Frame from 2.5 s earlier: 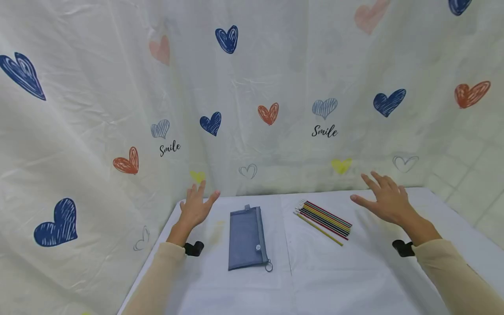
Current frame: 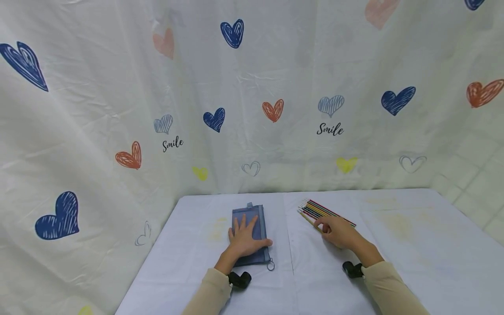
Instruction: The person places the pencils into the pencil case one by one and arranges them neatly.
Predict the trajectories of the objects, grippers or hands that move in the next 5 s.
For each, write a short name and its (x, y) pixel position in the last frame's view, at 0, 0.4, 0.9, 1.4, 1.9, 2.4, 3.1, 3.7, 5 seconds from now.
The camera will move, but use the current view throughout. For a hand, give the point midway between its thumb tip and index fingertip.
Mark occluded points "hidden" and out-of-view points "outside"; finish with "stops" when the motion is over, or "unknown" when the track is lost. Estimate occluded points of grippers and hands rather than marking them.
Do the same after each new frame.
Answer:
yellow pencil: (320, 228) (319, 229) (318, 229) (311, 227) (294, 228) (281, 231) (271, 233) (264, 235) hidden
right hand: (325, 232) (326, 233) (325, 229) (317, 227) (302, 227) (287, 230) (277, 230) (270, 229) (324, 216)

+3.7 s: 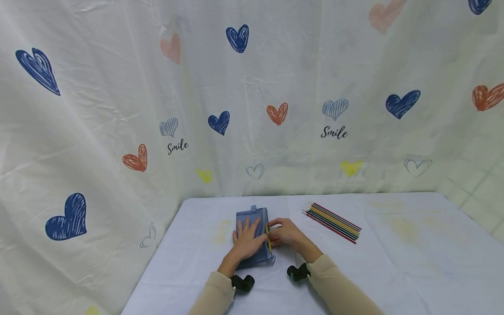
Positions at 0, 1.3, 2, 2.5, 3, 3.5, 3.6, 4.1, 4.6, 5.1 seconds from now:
red pencil: (331, 229) (331, 229) (331, 229) (326, 232) (326, 232) (323, 232) (323, 232) (317, 230) (311, 232) (304, 234)
right hand: (274, 232) (329, 219) (331, 225) (330, 230) (330, 232) (328, 231) (328, 230) (322, 228) (316, 227) (310, 229)

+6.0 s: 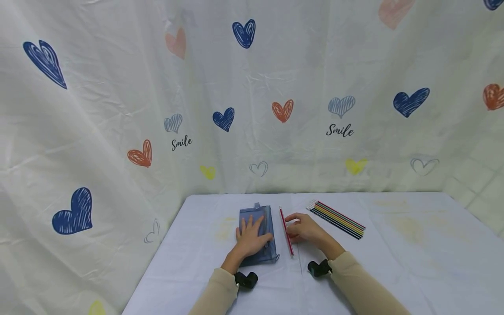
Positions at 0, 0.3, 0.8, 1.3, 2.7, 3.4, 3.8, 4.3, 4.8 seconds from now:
red pencil: (287, 232) (281, 233) (277, 235) (273, 238) hidden hidden hidden hidden hidden
right hand: (293, 227) (287, 228) (280, 226) (277, 226) (323, 216) (338, 216) (340, 219) (339, 225) (337, 226)

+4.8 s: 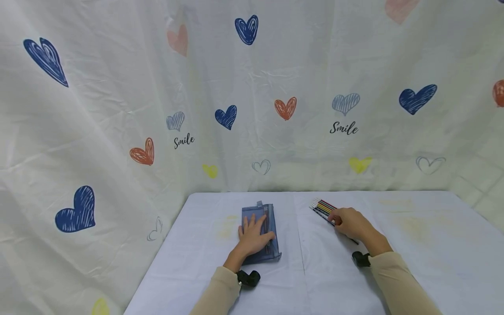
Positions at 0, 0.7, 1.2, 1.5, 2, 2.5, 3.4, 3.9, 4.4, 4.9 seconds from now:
black pencil: (335, 226) (335, 225) (336, 227) (336, 226) (331, 223) (324, 222) (302, 229) (289, 230) (283, 230) (279, 233)
right hand: (340, 225) (341, 226) (342, 228) (341, 227) (336, 223) (330, 220) (308, 228) (295, 230) (288, 228) (284, 226)

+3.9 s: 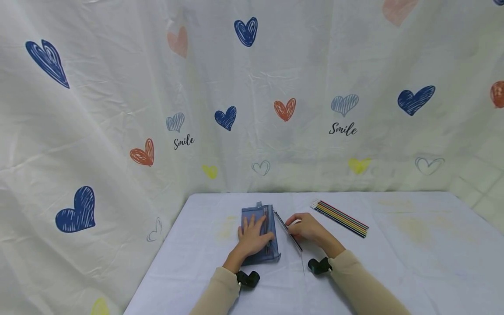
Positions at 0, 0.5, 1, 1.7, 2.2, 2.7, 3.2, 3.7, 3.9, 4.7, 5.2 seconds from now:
black pencil: (288, 231) (282, 230) (278, 233) hidden hidden hidden hidden hidden hidden hidden hidden
right hand: (294, 230) (288, 228) (284, 227) (281, 228) (279, 228) (282, 228) (306, 215) (332, 215) (338, 216) (344, 223) (342, 225)

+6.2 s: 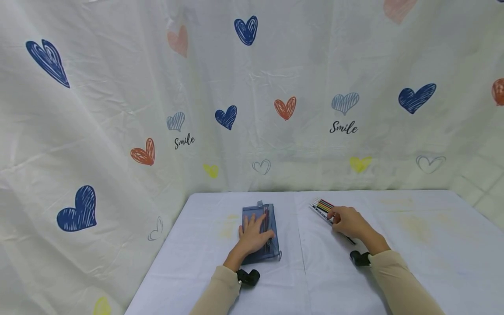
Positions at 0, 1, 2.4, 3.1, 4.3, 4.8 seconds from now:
dark green pencil: (334, 225) (328, 224) (308, 226) (297, 232) (278, 231) hidden
right hand: (339, 225) (333, 223) (315, 225) (303, 229) (282, 224) (280, 226)

